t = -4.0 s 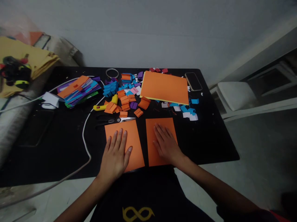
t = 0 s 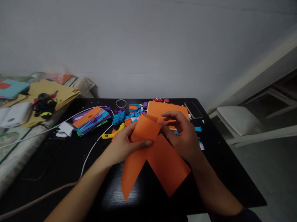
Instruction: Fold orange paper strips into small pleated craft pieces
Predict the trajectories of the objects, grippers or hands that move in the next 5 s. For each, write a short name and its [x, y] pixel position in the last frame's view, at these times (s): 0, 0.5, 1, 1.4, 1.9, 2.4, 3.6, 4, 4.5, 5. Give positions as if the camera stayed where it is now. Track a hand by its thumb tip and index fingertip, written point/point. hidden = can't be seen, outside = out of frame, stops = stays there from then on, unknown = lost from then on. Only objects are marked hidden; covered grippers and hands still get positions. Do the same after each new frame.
orange paper half-sheet: [138, 153] [145, 134] [141, 144] [144, 148] [141, 147] [137, 150] [136, 156] [135, 161] [136, 158] [135, 155]
left hand: [153, 141]/[149, 127] [150, 136]/[149, 120] [152, 134]/[148, 120] [152, 135]/[149, 127] [148, 131]/[144, 126] [145, 132]/[143, 129] [147, 138]/[143, 138] [147, 142]/[145, 141] [146, 140]/[144, 139] [146, 134]/[142, 135]
right hand: [161, 123]/[162, 117] [144, 141]/[144, 136] [153, 128]/[158, 116] [151, 130]/[154, 124] [152, 129]/[153, 123] [148, 133]/[149, 128] [149, 142]/[149, 135] [149, 146]/[150, 139] [150, 145]/[150, 136] [149, 137]/[149, 138]

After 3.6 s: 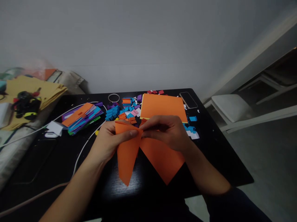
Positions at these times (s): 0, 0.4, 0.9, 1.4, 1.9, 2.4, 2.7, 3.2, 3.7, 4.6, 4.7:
orange paper half-sheet: [128, 151] [127, 157] [128, 153] [128, 150] [129, 151] [129, 151] [129, 151] [129, 152] [129, 152] [130, 156] [130, 158]
right hand: [141, 136]/[140, 129] [141, 140]/[141, 133] [142, 139]/[142, 130] [141, 131]/[142, 131] [140, 129]/[141, 129] [139, 130]/[140, 129] [139, 130]/[140, 129] [139, 129]/[140, 129] [139, 130]/[140, 129] [139, 131]/[141, 130] [142, 129]/[141, 128]

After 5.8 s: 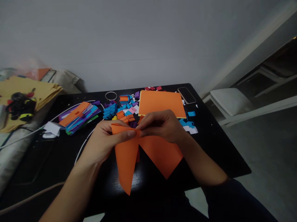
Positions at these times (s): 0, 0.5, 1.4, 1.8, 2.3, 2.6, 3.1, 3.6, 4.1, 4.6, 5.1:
orange paper half-sheet: [126, 156] [126, 157] [128, 148] [129, 153] [131, 144] [128, 153] [137, 120] [140, 138] [143, 140] [149, 141] [150, 143]
left hand: [136, 131]/[132, 133] [136, 132]/[132, 134] [126, 119]/[125, 123] [122, 116]/[123, 120] [124, 116]/[124, 119] [130, 122]/[129, 126] [121, 123]/[116, 127] [131, 122]/[129, 122] [133, 123]/[129, 117] [133, 131]/[133, 119] [131, 132]/[132, 123]
right hand: [138, 138]/[138, 129] [139, 138]/[139, 129] [139, 124]/[140, 124] [140, 121]/[141, 122] [143, 115]/[145, 117] [142, 121]/[144, 120] [162, 97]/[162, 100] [135, 134]/[132, 116] [135, 127]/[137, 118] [135, 127]/[138, 117] [135, 132]/[137, 120]

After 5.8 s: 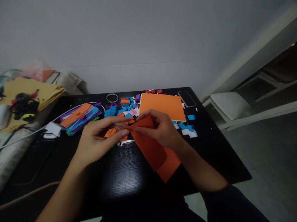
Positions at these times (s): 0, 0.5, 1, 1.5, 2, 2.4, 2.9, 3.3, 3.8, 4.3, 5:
orange paper half-sheet: [149, 142] [146, 145] [143, 138] [141, 159] [138, 167] [130, 167] [135, 157] [125, 163] [125, 161] stops
left hand: [130, 131]/[131, 122] [129, 127]/[127, 132] [126, 124]/[124, 129] [131, 141]/[130, 144] [124, 154]/[124, 152] [119, 158]/[118, 162] [118, 170]/[121, 161] [116, 160]/[118, 157] [115, 156]/[118, 156] [115, 159]/[121, 155] [118, 166]/[123, 155]
right hand: [133, 131]/[137, 121] [142, 119]/[145, 118] [141, 118]/[142, 121] [134, 146]/[134, 149] [137, 158]/[140, 160] [140, 154]/[143, 155] [146, 150]/[145, 150] [143, 148]/[141, 145] [136, 149]/[132, 149] [135, 150]/[132, 152] [151, 166]/[143, 164]

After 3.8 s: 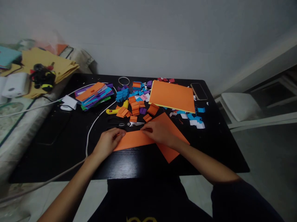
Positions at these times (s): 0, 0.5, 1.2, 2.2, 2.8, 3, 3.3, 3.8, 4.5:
left hand: [125, 133]/[127, 134] [124, 136]/[129, 134] [126, 143]/[131, 135] [131, 150]/[138, 141] [107, 162]/[114, 151] [108, 158]/[113, 147] [120, 159]/[131, 145] [119, 159]/[129, 146] [123, 155]/[129, 146]
right hand: [144, 131]/[140, 130] [142, 131]/[139, 134] [156, 147]/[149, 145] [142, 142]/[136, 135] [143, 141]/[135, 135] [142, 141]/[135, 134] [140, 142]/[135, 137] [132, 144]/[133, 146] [154, 142]/[155, 144]

